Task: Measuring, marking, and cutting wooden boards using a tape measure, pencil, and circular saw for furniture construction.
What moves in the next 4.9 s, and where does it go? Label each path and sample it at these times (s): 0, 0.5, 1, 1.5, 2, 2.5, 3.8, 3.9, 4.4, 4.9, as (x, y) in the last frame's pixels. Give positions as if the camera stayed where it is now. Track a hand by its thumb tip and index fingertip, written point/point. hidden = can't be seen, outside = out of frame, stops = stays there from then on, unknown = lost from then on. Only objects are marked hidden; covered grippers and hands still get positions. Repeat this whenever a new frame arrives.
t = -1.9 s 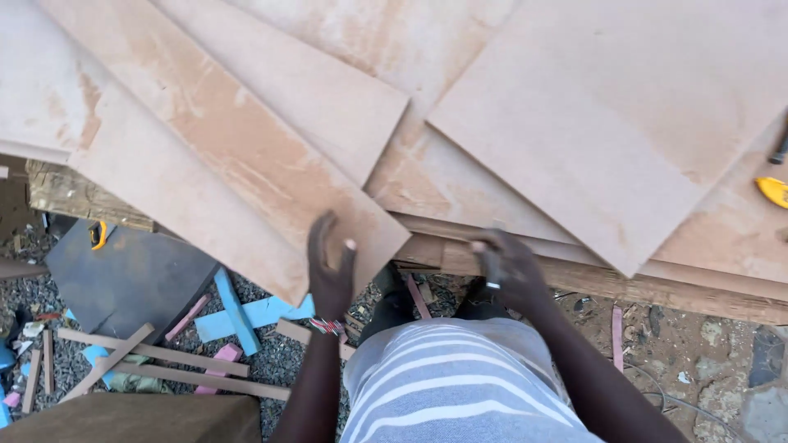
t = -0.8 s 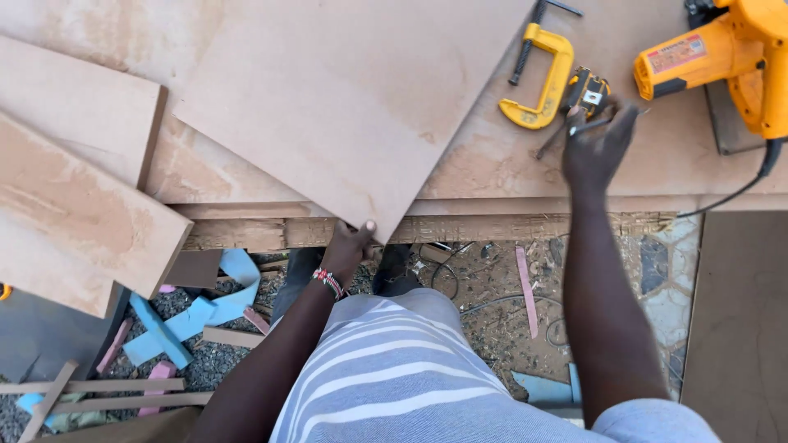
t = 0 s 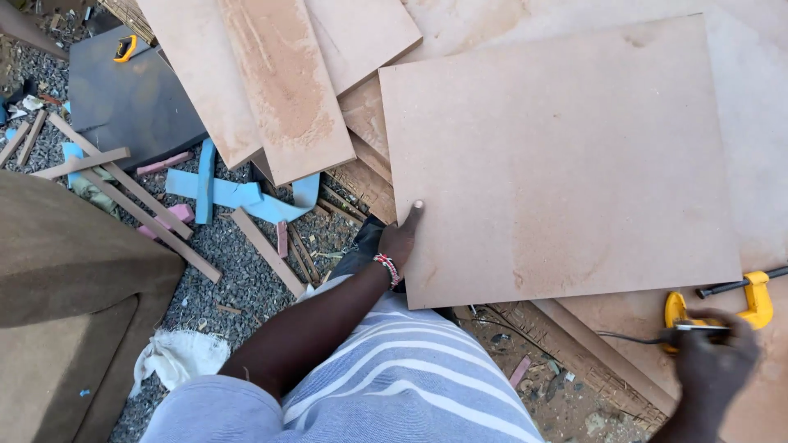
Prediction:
rectangular MDF panel: (560, 166) (527, 175) (517, 224) (564, 275) (591, 252) stops
yellow and black tape measure: (696, 335) (708, 317) (723, 287) (539, 194) (488, 163) (480, 154) stops
black and white pencil: (702, 327) (680, 318) (744, 279) (565, 186) (514, 155) (532, 85) (554, 95) stops
left hand: (416, 204)/(425, 231) (392, 186)/(374, 225) (393, 202)/(360, 226) (442, 191)/(414, 177) (520, 164)/(484, 137) (494, 144)/(495, 122) (496, 153)/(499, 119) (498, 158)/(500, 123) stops
right hand: (668, 330)/(677, 311) (702, 324)/(706, 303) (724, 269)/(726, 249) (546, 172)/(541, 168) (493, 148)/(494, 141) (526, 73)/(523, 72) (527, 91)/(525, 89) stops

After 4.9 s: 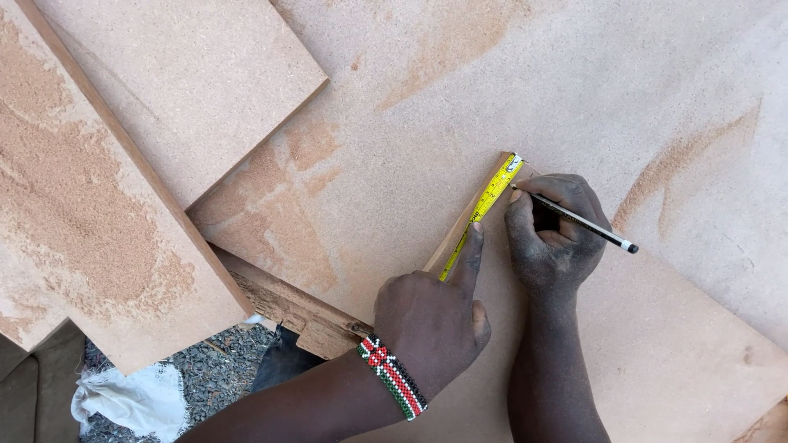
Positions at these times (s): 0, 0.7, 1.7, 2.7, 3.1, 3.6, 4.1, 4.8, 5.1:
yellow and black tape measure: (440, 283) (439, 283) (439, 419) outside outside outside outside outside outside
black and white pencil: (576, 219) (574, 220) (643, 385) outside outside outside outside outside outside
left hand: (475, 305)/(476, 225) (473, 304)/(474, 225) (471, 427)/(447, 304) outside outside outside outside outside outside
right hand: (524, 190)/(520, 187) (522, 192)/(517, 188) (640, 364)/(618, 338) outside outside outside outside outside outside

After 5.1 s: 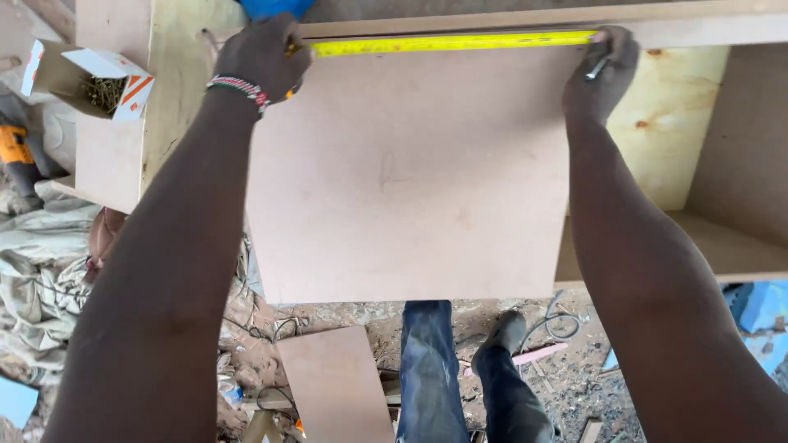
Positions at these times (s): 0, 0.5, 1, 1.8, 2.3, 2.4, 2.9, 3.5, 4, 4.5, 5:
yellow and black tape measure: (291, 64) (305, 46) (312, 52) (343, 157) outside outside outside outside outside outside outside
black and white pencil: (597, 66) (605, 64) (598, 70) (675, 113) hidden hidden hidden outside outside outside outside
left hand: (311, 44)/(299, 43) (318, 44)/(303, 40) (321, 53)/(309, 43) (365, 191)/(370, 188) outside outside outside outside outside outside outside
right hand: (622, 36)/(608, 42) (614, 31)/(603, 43) (610, 37)/(601, 48) (679, 121)/(675, 132) unknown

